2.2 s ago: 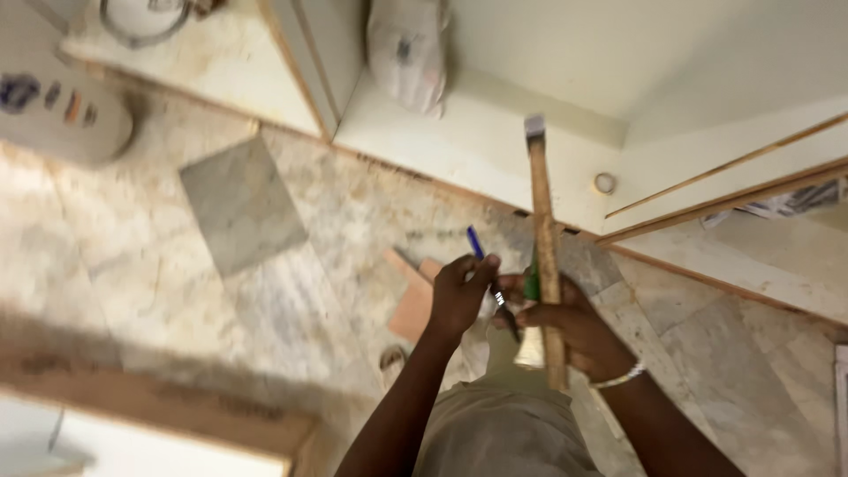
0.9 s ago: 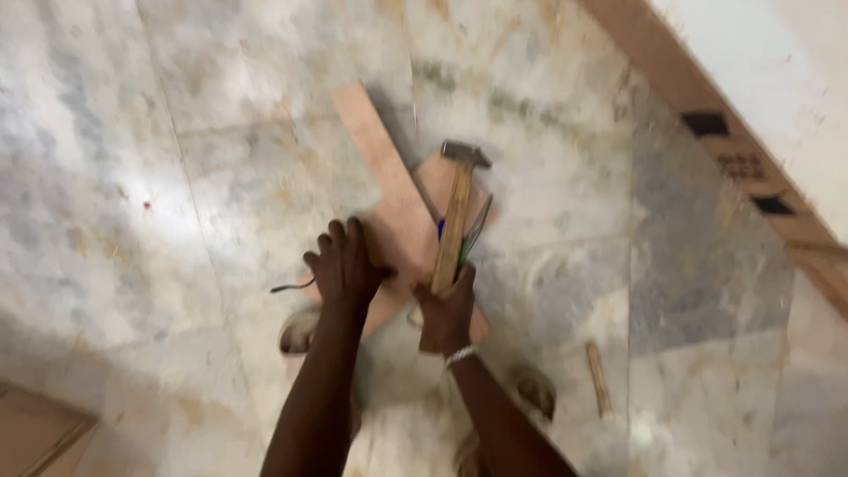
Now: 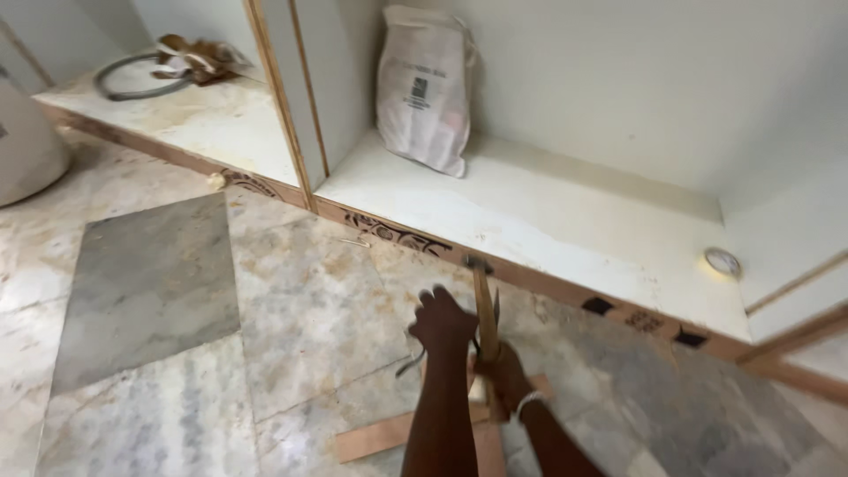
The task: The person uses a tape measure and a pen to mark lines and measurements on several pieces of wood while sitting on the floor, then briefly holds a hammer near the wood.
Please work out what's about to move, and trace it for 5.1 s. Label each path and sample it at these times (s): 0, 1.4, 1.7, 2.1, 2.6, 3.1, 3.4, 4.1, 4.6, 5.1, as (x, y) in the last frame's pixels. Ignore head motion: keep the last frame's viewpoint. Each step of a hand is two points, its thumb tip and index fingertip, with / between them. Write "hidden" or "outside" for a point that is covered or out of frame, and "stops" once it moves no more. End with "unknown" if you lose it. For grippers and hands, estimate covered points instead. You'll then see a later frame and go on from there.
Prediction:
wooden-handled hammer: (486, 325) outside outside outside outside outside outside stops
green and white handled chisel: (485, 355) outside outside outside outside outside stops
pen with blue cap: hidden outside (595, 447) (551, 456) outside outside outside outside (519, 472) outside
blue tape measure with black strap: (437, 329) (482, 474) outside outside outside outside outside (438, 472) (397, 440) (408, 450)
long narrow plywood strip: (444, 417) (444, 417) (444, 417) (444, 417) (444, 417) (444, 417) (444, 417) (483, 461) (435, 440) (419, 456)
wide plywood piece with black leaf print: (485, 437) (485, 437) (485, 437) (485, 437) (485, 437) (485, 437) (485, 437) (485, 437) (478, 470) outside
left hand: (467, 318)/(437, 298) outside/(518, 462) outside/(501, 466) outside outside outside outside outside/(454, 462) (412, 450)/(411, 438) (426, 469)/(421, 445)
right hand: (464, 356)/(473, 344) outside (598, 476)/(590, 471) outside/(547, 473) outside outside outside outside outside/(516, 463) outside

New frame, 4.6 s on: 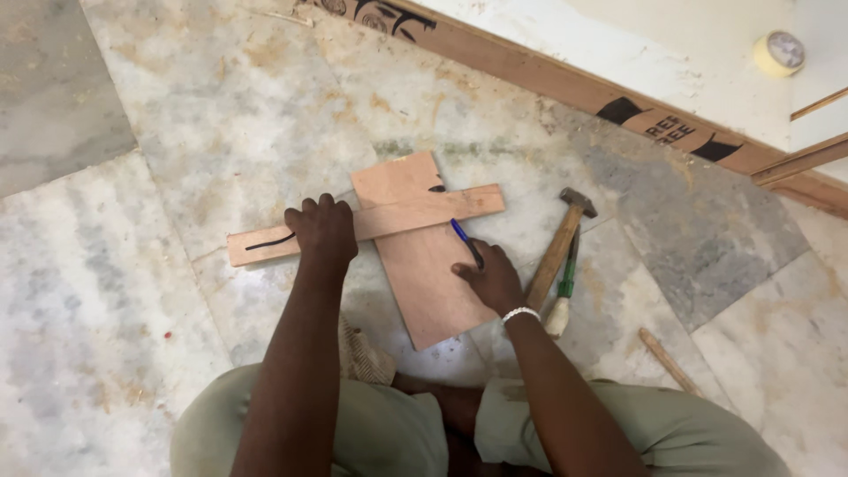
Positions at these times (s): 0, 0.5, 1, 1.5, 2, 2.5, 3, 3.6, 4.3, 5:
pen with blue cap: (472, 249) (483, 261) (486, 248) (496, 247) (502, 243) (467, 247) (560, 218) (481, 238) (532, 228) (511, 232)
blue tape measure with black strap: (319, 229) (334, 239) (360, 251) (370, 254) (420, 239) (446, 289) (288, 258) (300, 274) (332, 268) (379, 266)
long narrow plywood strip: (367, 224) (346, 245) (342, 283) (337, 282) (344, 279) (344, 279) (344, 279) (343, 280) (393, 272) (369, 275)
left hand: (340, 239)/(339, 225) (359, 257)/(352, 232) (378, 264)/(375, 255) (383, 272)/(383, 257) (448, 254)/(428, 232) (469, 316)/(454, 246) (317, 255)/(308, 251) (315, 274)/(317, 276) (362, 270)/(351, 264) (397, 272)/(393, 257)
right hand: (451, 269)/(469, 241) (468, 286)/(488, 270) (468, 260)/(480, 244) (469, 262)/(485, 258) (473, 260)/(494, 250) (452, 272)/(457, 271) (527, 238)/(541, 232) (468, 248)/(476, 245) (522, 240)/(526, 245) (500, 243)/(506, 249)

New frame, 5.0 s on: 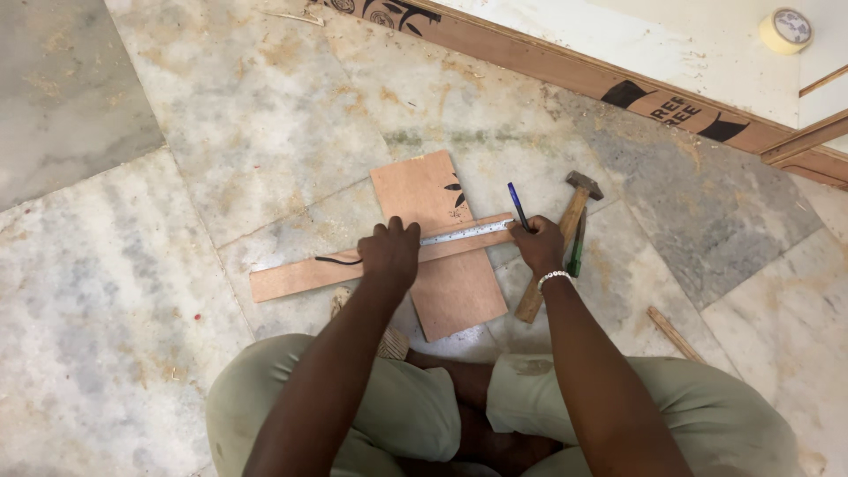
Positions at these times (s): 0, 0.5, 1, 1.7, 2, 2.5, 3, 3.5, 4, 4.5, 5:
pen with blue cap: (521, 213) (523, 214) (510, 240) (507, 242) (506, 242) (505, 244) (504, 245) (505, 245) (469, 272) (484, 259) (502, 245)
long narrow plywood strip: (384, 257) (388, 253) (388, 253) (388, 253) (388, 253) (388, 253) (388, 253) (388, 253) (388, 253) (393, 250) (408, 244)
right hand: (511, 224)/(517, 231) (520, 193)/(491, 216) (467, 248)/(474, 246) (465, 247)/(472, 247) (465, 248)/(472, 246) (465, 251)/(471, 249) (465, 250)/(471, 249) (468, 254)/(474, 252) (462, 261)/(466, 236) (477, 254)/(485, 226) (493, 244)/(500, 218)

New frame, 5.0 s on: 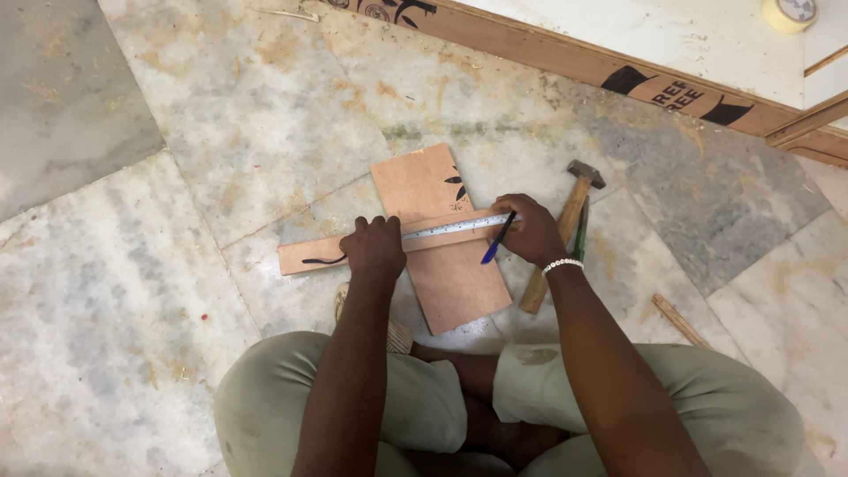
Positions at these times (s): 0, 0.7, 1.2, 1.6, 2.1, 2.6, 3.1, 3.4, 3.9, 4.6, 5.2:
pen with blue cap: (500, 236) (535, 206) (540, 220) (548, 225) (502, 235) (497, 232) (481, 241) (483, 248) (564, 224) (503, 240) (498, 239)
blue tape measure with black strap: (376, 244) (378, 241) (380, 242) (380, 241) (393, 240) (404, 240) stops
left hand: (392, 248)/(391, 236) (395, 242)/(391, 232) (396, 244)/(392, 231) (397, 245)/(395, 232) (419, 238)/(412, 233) (423, 239)/(421, 233) (419, 239)/(422, 234) (432, 239)/(426, 232) (422, 238)/(418, 235) (415, 247)/(418, 236) (418, 248)/(419, 239)
right hand: (490, 235)/(496, 209) (520, 188)/(497, 192) (515, 195)/(511, 189) (528, 218)/(535, 205) (476, 224)/(479, 216) (472, 226)/(469, 219) (460, 223)/(458, 215) (470, 228)/(465, 222) (563, 214)/(551, 209) (488, 226)/(489, 223) (488, 228)/(485, 223)

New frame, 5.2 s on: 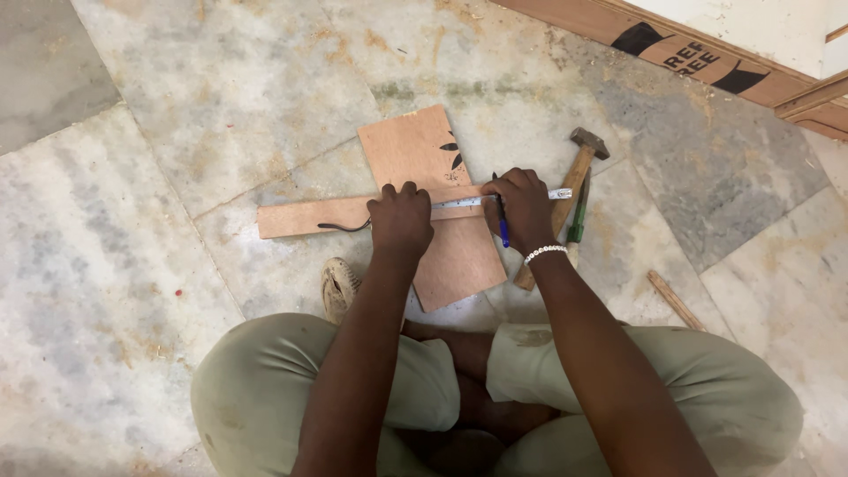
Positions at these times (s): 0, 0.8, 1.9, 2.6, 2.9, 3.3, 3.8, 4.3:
pen with blue cap: (501, 213) (528, 213) (522, 215) (517, 214) stops
right hand: (490, 201)/(487, 196) (486, 206)/(490, 204) (476, 213)/(481, 210) stops

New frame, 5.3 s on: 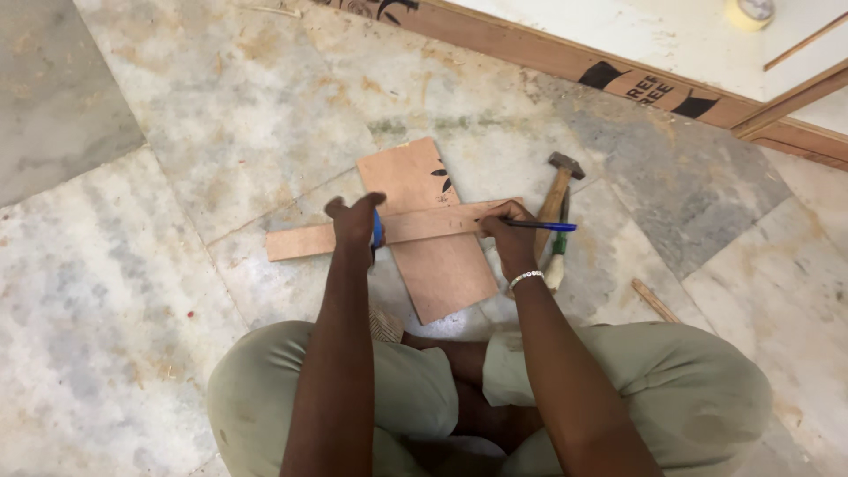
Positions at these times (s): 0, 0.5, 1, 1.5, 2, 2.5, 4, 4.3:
pen with blue cap: (529, 224) (472, 207) (564, 173) (539, 172) (520, 189) (494, 208) (494, 201) (494, 201)
blue tape measure with black strap: (374, 229) (450, 248) (349, 223) (375, 221) stops
left hand: (383, 196)/(343, 200) (467, 269)/(461, 216) (385, 241)/(376, 216) (387, 218)/(390, 213) (389, 224)/(392, 216) stops
right hand: (481, 221)/(486, 218) (457, 232)/(462, 239) (527, 202)/(528, 198) (510, 196)/(519, 192) (510, 169)/(483, 191) (453, 209)/(458, 204) stops

